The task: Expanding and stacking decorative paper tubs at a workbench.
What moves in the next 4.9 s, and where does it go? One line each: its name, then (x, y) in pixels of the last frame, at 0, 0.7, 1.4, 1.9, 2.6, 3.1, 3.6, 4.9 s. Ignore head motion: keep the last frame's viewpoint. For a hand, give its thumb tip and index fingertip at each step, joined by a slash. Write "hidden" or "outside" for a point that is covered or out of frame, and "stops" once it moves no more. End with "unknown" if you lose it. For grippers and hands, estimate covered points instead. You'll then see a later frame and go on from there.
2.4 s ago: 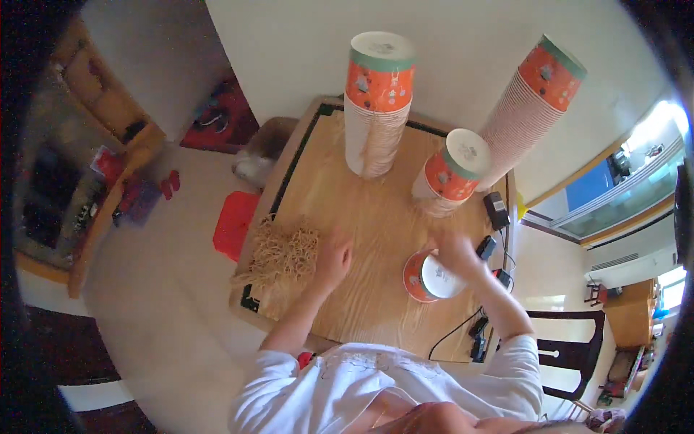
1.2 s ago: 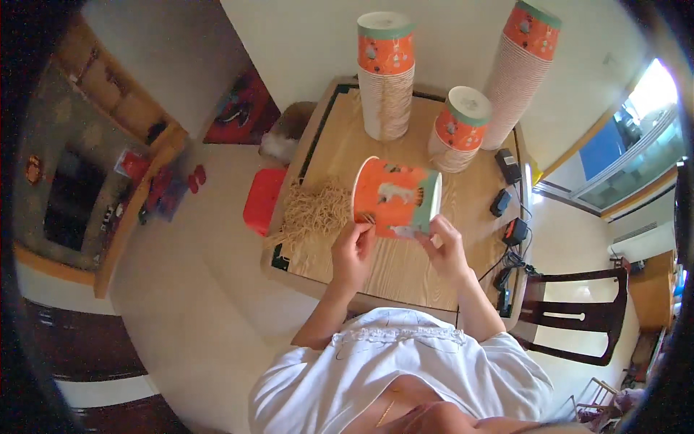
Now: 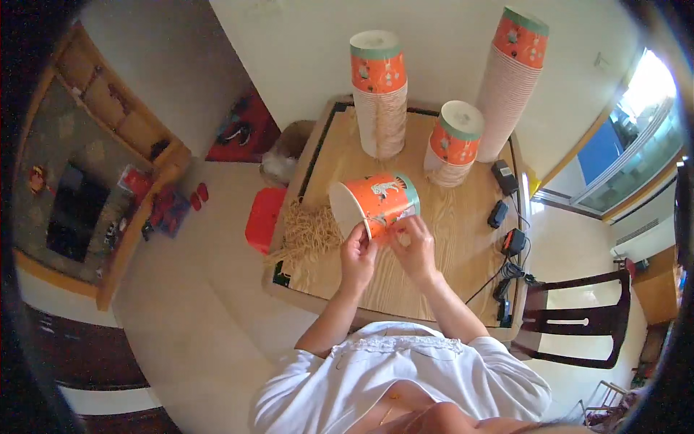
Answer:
orange paper tub with green band: (376, 206) (382, 199) (398, 223) (376, 198) (374, 12) (362, 34) (362, 53) (366, 60)
left hand: (377, 239)/(375, 219) (370, 217)/(370, 210) (390, 233)/(393, 229) (382, 213)/(384, 211) (382, 110)/(373, 98) (382, 102)/(378, 99) (376, 106)/(373, 97) (369, 208)/(369, 198)
right hand: (392, 234)/(397, 226) (414, 218)/(430, 194) (412, 234)/(413, 224) (407, 204)/(411, 173) (407, 34)/(379, 13) (395, 44)/(368, 31) (386, 67)/(357, 56) (438, 111)/(429, 90)

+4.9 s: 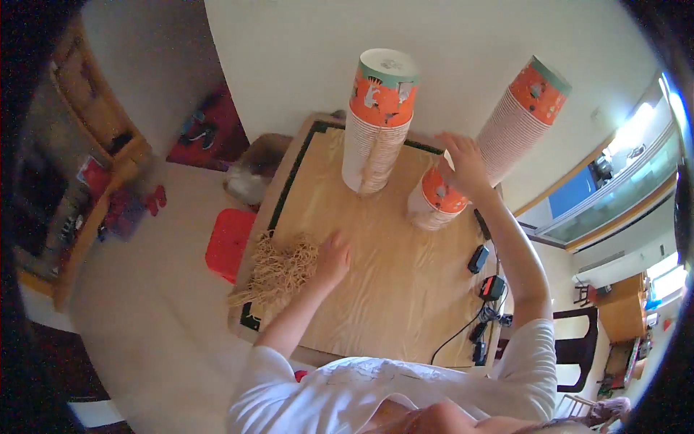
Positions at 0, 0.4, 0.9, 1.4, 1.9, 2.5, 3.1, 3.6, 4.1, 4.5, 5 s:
orange paper tub with green band: (447, 184) (449, 178) (471, 159) (431, 248) (406, 257) (401, 254) (386, 283) (334, 251) (340, 287) (342, 316) (354, 339)
left hand: (349, 251)/(350, 240) (339, 315)/(340, 309) (323, 324)/(322, 318) (345, 290)/(344, 282) (381, 314)/(383, 307) (361, 316)/(365, 293) (318, 269)/(314, 261) (352, 288)/(350, 273) (355, 324)/(359, 314) (343, 322)/(345, 311) (324, 323)/(330, 315)
right hand: (445, 159)/(440, 134) (460, 183)/(459, 175) (483, 172)/(484, 165) (476, 262)/(477, 257) (438, 300)/(443, 301) (454, 270)/(453, 267) (438, 293)/(441, 290) (418, 289)/(421, 282) (361, 298)/(367, 293) (374, 306)/(374, 295) (383, 326)/(376, 312)

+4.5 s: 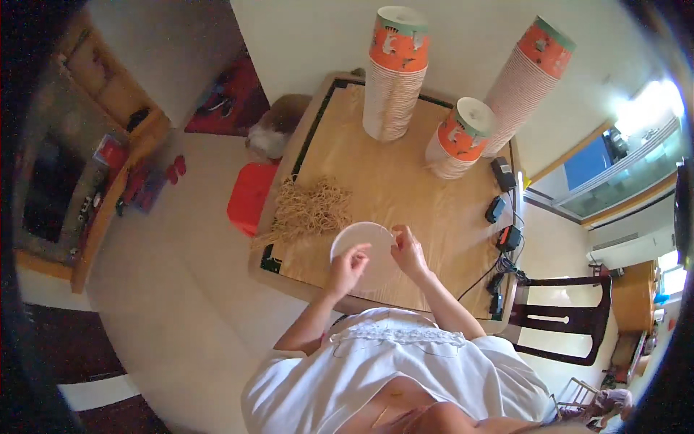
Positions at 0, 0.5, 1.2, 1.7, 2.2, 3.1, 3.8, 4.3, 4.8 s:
orange paper tub with green band: (363, 256) (374, 283) (382, 273) (375, 251) (347, 212) (370, 193) (389, 209) (387, 210) (382, 209)
left hand: (364, 260)/(366, 249) (345, 266)/(351, 258) (360, 284)/(352, 269) (348, 249)/(352, 230) (364, 218)/(356, 188) (382, 234)/(380, 212) (389, 246)/(384, 213) (387, 239)/(381, 213) (371, 234)/(364, 209)
right hand: (395, 246)/(394, 235) (403, 267)/(397, 253) (398, 243)/(400, 241) (400, 241)/(395, 215) (387, 225)/(392, 183) (399, 214)/(402, 207) (396, 243)/(399, 231) (400, 239)/(401, 233) (391, 249)/(395, 242)

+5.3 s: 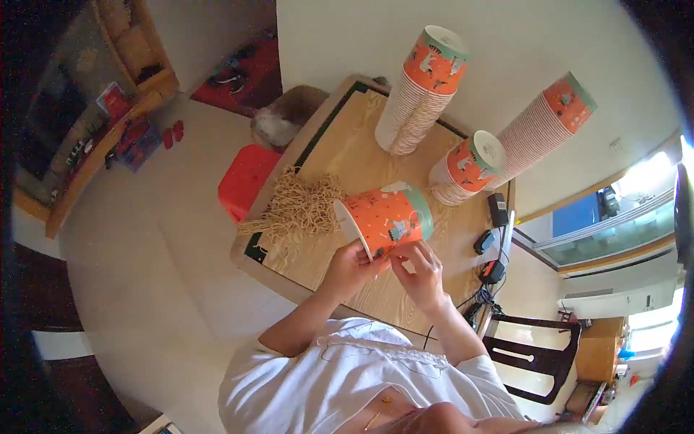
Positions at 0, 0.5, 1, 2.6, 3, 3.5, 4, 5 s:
orange paper tub with green band: (384, 221) (384, 223) (381, 210) (441, 41) (443, 47) (443, 48) (442, 52) (448, 59)
left hand: (387, 262)/(384, 246) (379, 247)/(376, 228) (374, 222)/(373, 207) (428, 99)/(424, 92) (426, 103)/(424, 98) (426, 102)/(427, 95) (413, 101)/(418, 87) (361, 218)/(365, 210)
right hand: (396, 261)/(399, 254) (397, 254)/(398, 242) (411, 220)/(424, 197) (464, 62)/(455, 43) (460, 57)/(455, 44) (462, 56)/(458, 46) (460, 61)/(455, 51) (488, 168)/(488, 165)

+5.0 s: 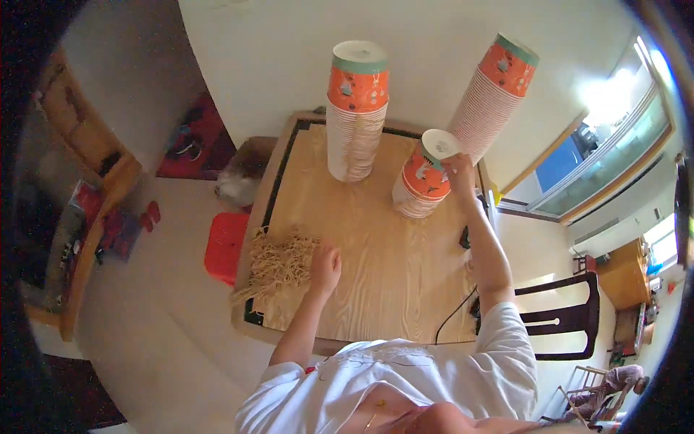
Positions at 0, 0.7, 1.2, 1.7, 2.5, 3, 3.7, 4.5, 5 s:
orange paper tub with green band: (432, 164) (407, 223) (350, 230) (370, 285) (343, 256) (359, 270) (362, 279) (372, 296) (378, 269)
left hand: (338, 257)/(338, 248) (381, 256)/(387, 242) (336, 242)/(345, 233) (322, 282)/(326, 280) (357, 267)/(353, 267) (363, 290)/(363, 270) (348, 280)/(350, 279) (317, 273)/(322, 251) (332, 258)/(332, 234)
right hand: (445, 165)/(445, 162) (464, 220)/(463, 214) (379, 284)/(383, 271) (405, 262)/(403, 252) (370, 290)/(372, 282) (369, 282)/(368, 268) (371, 282)/(369, 276) (435, 278)/(407, 254) (423, 250)/(403, 228)

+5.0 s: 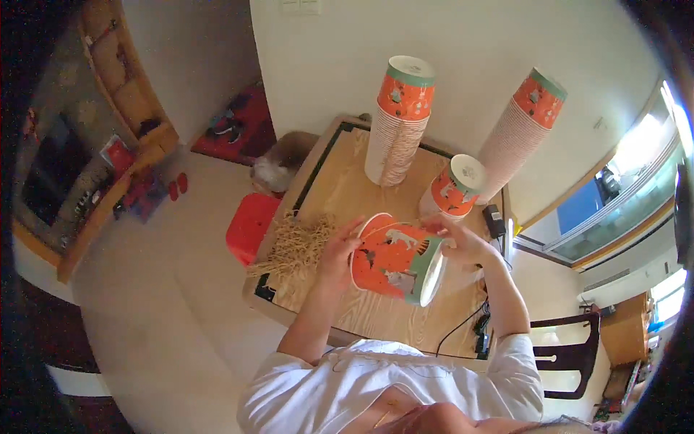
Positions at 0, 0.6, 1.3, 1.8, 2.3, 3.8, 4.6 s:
orange paper tub with green band: (397, 260) (414, 215) (371, 262) (367, 292) (363, 299) (367, 305) (363, 309)
left hand: (358, 240)/(362, 220) (379, 233)/(380, 218) (377, 299)/(384, 292) (368, 328)/(371, 323) (362, 332)/(367, 324) (363, 287)/(367, 283) (365, 311)/(361, 301)
right hand: (441, 250)/(427, 226) (455, 193)/(453, 179) (380, 274)/(391, 257) (364, 280)/(366, 277) (388, 278)/(385, 280) (387, 296)/(382, 293) (379, 306)/(376, 301)

